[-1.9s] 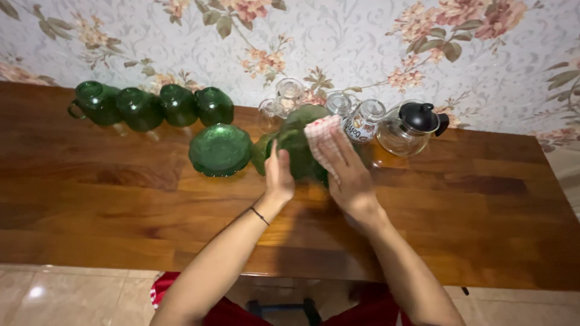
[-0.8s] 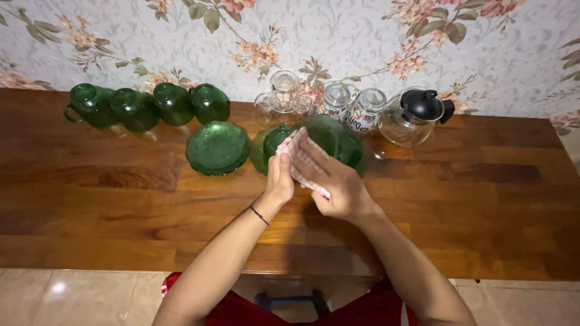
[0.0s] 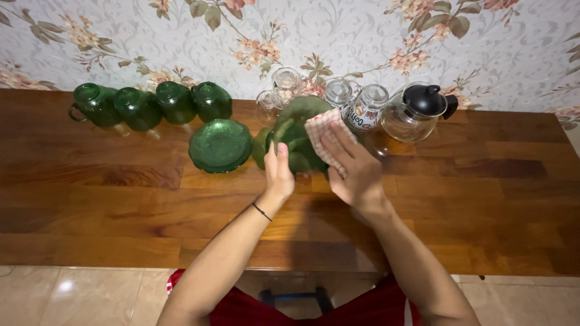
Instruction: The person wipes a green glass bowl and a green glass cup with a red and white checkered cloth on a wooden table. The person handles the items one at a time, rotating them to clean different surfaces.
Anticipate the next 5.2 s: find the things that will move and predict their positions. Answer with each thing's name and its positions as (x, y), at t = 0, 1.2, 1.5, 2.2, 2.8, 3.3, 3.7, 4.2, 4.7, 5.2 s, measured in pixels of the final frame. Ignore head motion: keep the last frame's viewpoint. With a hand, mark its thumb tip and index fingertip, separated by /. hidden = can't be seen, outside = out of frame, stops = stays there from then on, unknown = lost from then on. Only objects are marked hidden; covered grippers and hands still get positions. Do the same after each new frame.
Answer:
green glass shallow bowl: (306, 134) (325, 150) (325, 150) (324, 149) (319, 147) (319, 146) (319, 146) (320, 146) (294, 130) (315, 141)
red and white checkered cloth: (328, 138) (311, 153) (309, 157) (307, 156) (305, 160) (304, 161) (304, 161) (305, 161) (306, 163) (341, 134)
left hand: (281, 143)/(288, 124) (294, 152)/(308, 128) (291, 151)/(307, 128) (290, 152)/(304, 130) (288, 156)/(304, 132) (289, 156)/(305, 132) (288, 155)/(304, 133) (289, 156)/(302, 134) (272, 150)/(273, 127) (291, 150)/(289, 127)
right hand: (333, 167)/(323, 137) (323, 182)/(306, 151) (321, 183)/(302, 154) (321, 180)/(298, 152) (320, 183)/(296, 159) (318, 182)/(295, 157) (318, 184)/(295, 157) (320, 185)/(296, 159) (317, 180)/(297, 162) (340, 164)/(334, 133)

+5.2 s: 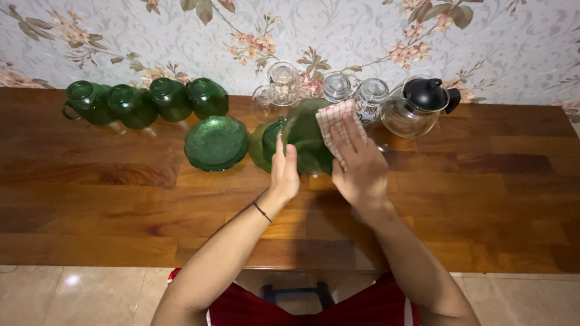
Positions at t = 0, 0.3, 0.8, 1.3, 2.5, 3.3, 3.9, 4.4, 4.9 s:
green glass shallow bowl: (314, 136) (321, 153) (323, 141) (298, 129) (298, 129) (295, 127) (270, 110) (237, 100) (243, 103)
red and white checkered cloth: (340, 129) (333, 130) (306, 162) (319, 154) (317, 153) (308, 150) (285, 147) (266, 131) (270, 134)
left hand: (289, 146)/(287, 122) (301, 146)/(308, 128) (277, 154)/(296, 128) (270, 143)/(277, 122) (273, 143)/(280, 122) (282, 144)/(279, 123) (268, 132)/(253, 111) (238, 121)/(225, 105) (243, 123)/(230, 106)
right hand: (340, 160)/(333, 128) (332, 162)/(327, 125) (319, 176)/(290, 161) (329, 168)/(310, 153) (329, 170)/(316, 157) (318, 171)/(299, 146) (294, 186)/(297, 149) (328, 183)/(333, 182) (331, 175)/(335, 174)

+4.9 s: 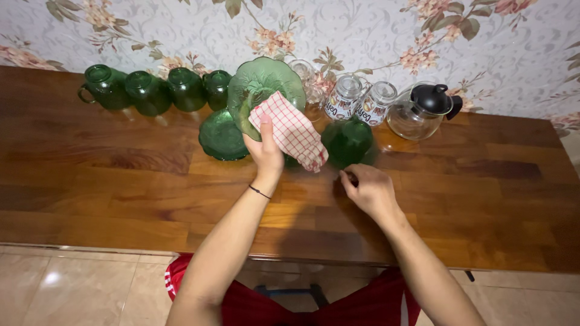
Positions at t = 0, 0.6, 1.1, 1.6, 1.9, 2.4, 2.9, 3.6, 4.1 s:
green glass shallow bowl: (266, 98) (266, 99) (249, 99) (252, 99) (254, 99) (255, 99) (304, 114) (320, 129) (330, 157)
red and white checkered cloth: (288, 129) (288, 130) (279, 125) (280, 125) (280, 126) (282, 127) (313, 142) (322, 151) (344, 135)
left hand: (265, 117)/(252, 100) (264, 117)/(252, 102) (251, 116)/(243, 103) (252, 116)/(246, 105) (254, 116)/(246, 104) (256, 117)/(245, 102) (303, 132)/(299, 116) (300, 143)/(308, 122) (314, 146)/(320, 138)
right hand: (343, 173)/(347, 172) (349, 170)/(354, 169) (308, 178)/(305, 167) (310, 171)/(312, 166) (313, 168)/(315, 162) (317, 167)/(322, 156) (313, 167)/(320, 131) (331, 172)/(317, 147) (349, 156)/(342, 130)

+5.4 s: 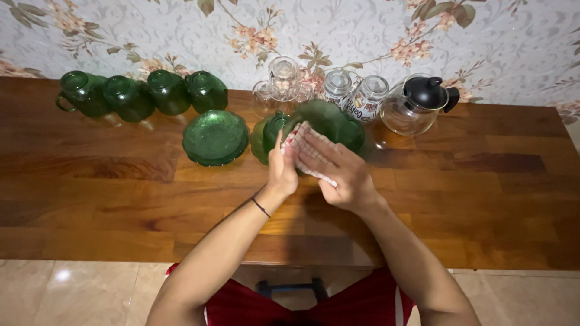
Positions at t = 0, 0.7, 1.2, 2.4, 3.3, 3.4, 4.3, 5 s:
green glass shallow bowl: (321, 136) (309, 135) (315, 133) (408, 191) (407, 163) (408, 161) (406, 156) (405, 162)
red and white checkered cloth: (311, 152) (344, 170) (371, 114) (484, 162) (479, 180) stops
left hand: (287, 146)/(298, 120) (291, 145)/(281, 110) (274, 130)/(280, 136) (400, 217)/(422, 216) (402, 188)/(419, 177) (403, 188)/(419, 177) (409, 193)/(414, 171) (192, 98)/(178, 82)
right hand: (322, 168)/(298, 151) (322, 172)/(321, 139) (377, 134)/(379, 108) (484, 156)/(488, 146) (445, 155)/(444, 147) (462, 155)/(471, 137) (419, 161)/(414, 157) (229, 100)/(230, 70)

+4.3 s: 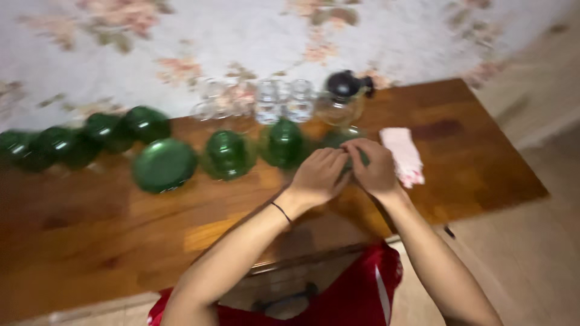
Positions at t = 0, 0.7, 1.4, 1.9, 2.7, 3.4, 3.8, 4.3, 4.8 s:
red and white checkered cloth: (402, 156) (402, 156) (402, 156) (402, 156) (395, 139) (257, 148) (266, 141) (284, 146) (270, 144)
green glass cup: (148, 125) (148, 125) (141, 109) (132, 148) (246, 149) (234, 142) (244, 139) (240, 144) (246, 155)
left hand: (348, 176)/(347, 156) (131, 127)/(113, 114) (122, 130)/(112, 114) (116, 166)/(109, 116) (240, 162)/(228, 131) (249, 159)/(212, 134) (247, 157)/(221, 130) (226, 153)/(212, 124) (236, 162)/(227, 131)
right hand: (351, 147)/(347, 144) (166, 122)/(162, 95) (138, 125)/(144, 97) (140, 177)/(133, 119) (396, 150)/(399, 127) (258, 157)/(247, 141) (266, 156)/(259, 131) (287, 160)/(285, 123) (272, 156)/(264, 135)

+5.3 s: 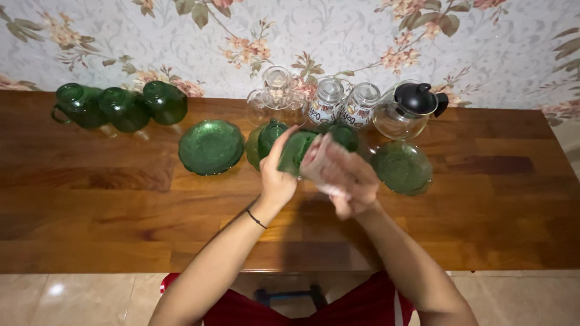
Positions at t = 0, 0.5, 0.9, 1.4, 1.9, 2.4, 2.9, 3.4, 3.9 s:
red and white checkered cloth: (324, 165) (334, 150) (336, 165) (328, 157) (339, 149) (337, 151) (344, 140) (334, 151) (350, 138)
green glass cup: (301, 153) (304, 158) (309, 154) (308, 161) (314, 176) (318, 187) (324, 177) (309, 177) (317, 154)
left hand: (297, 157)/(296, 129) (298, 158)/(296, 132) (304, 160)/(301, 133) (294, 168)/(301, 137) (314, 169)/(306, 143) (320, 177)/(314, 155) (316, 169)/(312, 149) (310, 167)/(305, 149) (314, 171)/(296, 128)
right hand: (335, 185)/(326, 165) (345, 167)/(336, 142) (343, 204)/(343, 155) (333, 168)/(323, 159) (350, 169)/(341, 133) (343, 186)/(333, 136) (345, 160)/(345, 125) (336, 167)/(334, 134) (344, 154)/(353, 125)

